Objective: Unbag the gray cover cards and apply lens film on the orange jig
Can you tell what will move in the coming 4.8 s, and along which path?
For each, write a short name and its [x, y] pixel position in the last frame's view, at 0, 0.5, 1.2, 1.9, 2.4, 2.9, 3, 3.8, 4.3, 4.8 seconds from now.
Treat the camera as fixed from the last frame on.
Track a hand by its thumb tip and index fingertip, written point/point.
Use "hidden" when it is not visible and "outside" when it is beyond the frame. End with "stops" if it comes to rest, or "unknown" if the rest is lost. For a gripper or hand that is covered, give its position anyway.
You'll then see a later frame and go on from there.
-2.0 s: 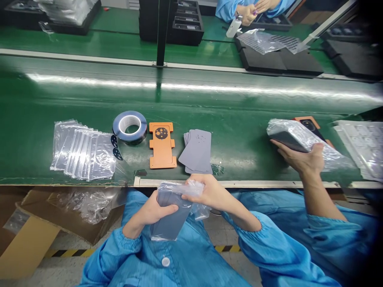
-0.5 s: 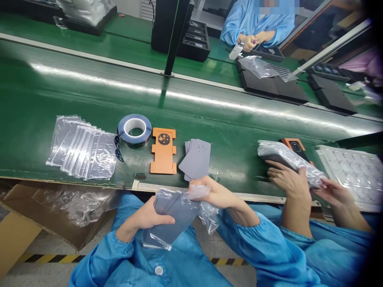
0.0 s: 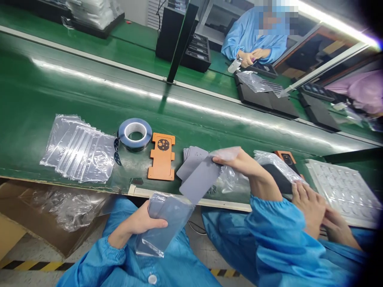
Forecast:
stack of bagged gray cover cards: [160, 226] [158, 221] [155, 227] [156, 227] [154, 226] [154, 224] [155, 224] [154, 230] [155, 228] [156, 224]
bunch of empty clear bags: [228, 169] [228, 160] [214, 200] [188, 215] [218, 186] [222, 155] [232, 156] [198, 203] [185, 216] [194, 208]
gray cover card: [200, 179] [193, 168] [193, 168] [193, 168] [193, 168] hidden hidden hidden hidden hidden
gray cover card: hidden [166, 216] [165, 224] [164, 224] [189, 201] [192, 167] stops
left hand: [168, 225]/[167, 204] [166, 217]/[162, 200] [163, 220]/[164, 206] [165, 220]/[166, 203] [165, 227]/[166, 209] [164, 219]/[164, 211] [165, 218]/[165, 209] [163, 222]/[164, 213] [167, 220]/[168, 206] [168, 219]/[169, 205]
right hand: [211, 160]/[215, 164] [225, 152]/[218, 149] [207, 195]/[208, 195] [174, 214]/[185, 212] [204, 178]/[209, 182] [220, 149]/[223, 153] [234, 150]/[232, 153] [201, 200]/[194, 188] [171, 214]/[179, 212] unknown

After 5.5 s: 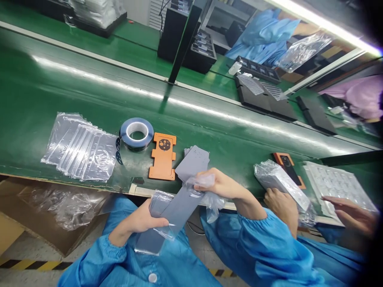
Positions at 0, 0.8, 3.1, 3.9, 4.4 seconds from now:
bunch of empty clear bags: [209, 196] [224, 167] [200, 212] [217, 156] [198, 208]
gray cover card: [181, 207] [193, 166] [193, 166] hidden hidden
gray cover card: hidden hidden [169, 218] [192, 167] [193, 164]
left hand: [169, 224]/[170, 205] [163, 222]/[162, 209] [171, 227]/[169, 205] [161, 218]/[159, 208] [170, 224]/[169, 212]
right hand: [194, 189]/[197, 192] [218, 160]/[217, 153] [184, 204]/[191, 206] [207, 154]/[216, 155] [190, 196]/[184, 182]

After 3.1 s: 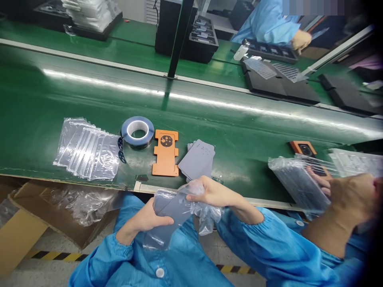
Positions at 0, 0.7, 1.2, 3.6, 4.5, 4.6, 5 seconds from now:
stack of bagged gray cover cards: [162, 221] [154, 219] [160, 222] [171, 209] [149, 220] [143, 224] [78, 265]
bunch of empty clear bags: [203, 206] [222, 150] [201, 202] [203, 215] [214, 182] [184, 213] [114, 214]
gray cover card: [175, 214] [197, 162] [198, 159] [198, 159] hidden hidden hidden
gray cover card: hidden hidden hidden [181, 208] [197, 160] stops
left hand: [175, 222]/[174, 201] [164, 213]/[163, 204] [173, 219]/[173, 208] [180, 204]/[178, 197] [160, 210]/[161, 200] [154, 212]/[155, 196] [71, 236]/[84, 239]
right hand: [186, 199]/[194, 201] [211, 147]/[220, 147] [191, 191]/[185, 177] [197, 208]/[199, 203] [211, 175]/[196, 160] [179, 202]/[161, 182] [85, 206]/[91, 209]

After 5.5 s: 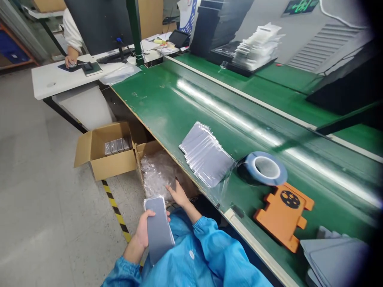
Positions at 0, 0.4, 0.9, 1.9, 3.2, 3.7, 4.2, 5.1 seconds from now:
stack of bagged gray cover cards: [158, 230] [190, 247] [264, 277] [261, 266] [277, 267] [271, 263] [274, 265] [265, 248]
gray cover card: hidden hidden hidden hidden outside outside outside [338, 273]
left hand: [156, 213]/[166, 210] [194, 248]/[206, 254] outside/[265, 267] outside/[273, 275] [299, 275]/[278, 260] [291, 275]/[275, 258] [297, 278]/[278, 259] [284, 256]/[264, 231]
right hand: [168, 187]/[171, 180] [209, 222]/[201, 215] [285, 280]/[292, 253] outside/[356, 274] [308, 267]/[302, 260] [327, 272]/[306, 266] outside/[346, 270] [356, 276]/[346, 261]

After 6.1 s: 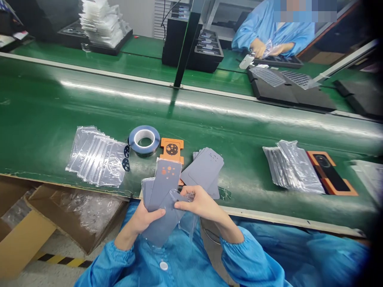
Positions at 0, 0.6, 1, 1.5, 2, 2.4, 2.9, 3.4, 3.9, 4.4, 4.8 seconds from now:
stack of bagged gray cover cards: [156, 210] [154, 212] [152, 209] [155, 204] [157, 217] [158, 218] [155, 216] [166, 216] [163, 216] stops
bunch of empty clear bags: [189, 218] [215, 205] [228, 178] [186, 212] [213, 214] [213, 213] [227, 177] [216, 220] [211, 214] [202, 222] [202, 218]
gray cover card: [166, 218] [188, 195] [206, 168] [206, 168] [206, 168] [206, 168] hidden hidden hidden hidden hidden
gray cover card: [164, 184] [163, 189] [157, 191] [166, 185] [175, 209] [178, 207] [202, 171] stops
left hand: [165, 210]/[161, 193] [163, 211]/[161, 197] [162, 208]/[164, 201] [164, 196]/[163, 188] [167, 222]/[165, 205] [169, 223]/[167, 208] [163, 219]/[162, 206] [176, 222]/[178, 210] [168, 209]/[170, 203] [172, 217]/[170, 205] [172, 217]/[172, 206]
right hand: [175, 203]/[181, 204] [205, 175]/[202, 182] [228, 154]/[222, 152] [184, 203]/[188, 207] [196, 183]/[190, 187] [188, 190]/[192, 192] [218, 156]/[219, 155] [201, 188]/[197, 181] [202, 189]/[195, 193] [177, 205]/[182, 201] [183, 198]/[184, 201]

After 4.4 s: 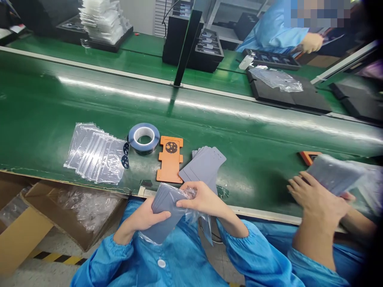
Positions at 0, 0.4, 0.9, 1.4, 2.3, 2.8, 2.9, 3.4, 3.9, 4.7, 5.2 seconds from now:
stack of bagged gray cover cards: [163, 214] [163, 215] [161, 214] [158, 215] [162, 209] [163, 212] [163, 213] [161, 213] [160, 210] [151, 212] [162, 213]
bunch of empty clear bags: [201, 218] [201, 215] [199, 217] [223, 193] [200, 205] [193, 217] [192, 217] [195, 214] [206, 204] [227, 178] [188, 209]
gray cover card: [166, 214] [168, 214] [165, 213] [192, 189] [202, 165] [202, 165] [202, 165] [202, 165] [202, 165] hidden hidden
gray cover card: hidden hidden hidden hidden hidden [168, 212] [167, 213] [167, 213] [179, 208] [203, 169] [203, 166]
left hand: [171, 213]/[169, 203] [171, 214]/[171, 203] [171, 212]/[170, 204] [169, 217]/[167, 203] [170, 202]/[172, 199] [171, 211]/[170, 198] [171, 211]/[169, 196] [170, 213]/[168, 199] [170, 212]/[168, 199] [158, 215]/[160, 198] [173, 217]/[174, 200]
right hand: [176, 202]/[181, 198] [182, 195]/[183, 198] [179, 206]/[185, 200] [207, 172]/[213, 181] [195, 187]/[188, 185] [179, 197]/[185, 202] [175, 200]/[185, 205] [179, 196]/[182, 199] [191, 186]/[189, 188] [225, 152]/[224, 152] [182, 201]/[186, 195]

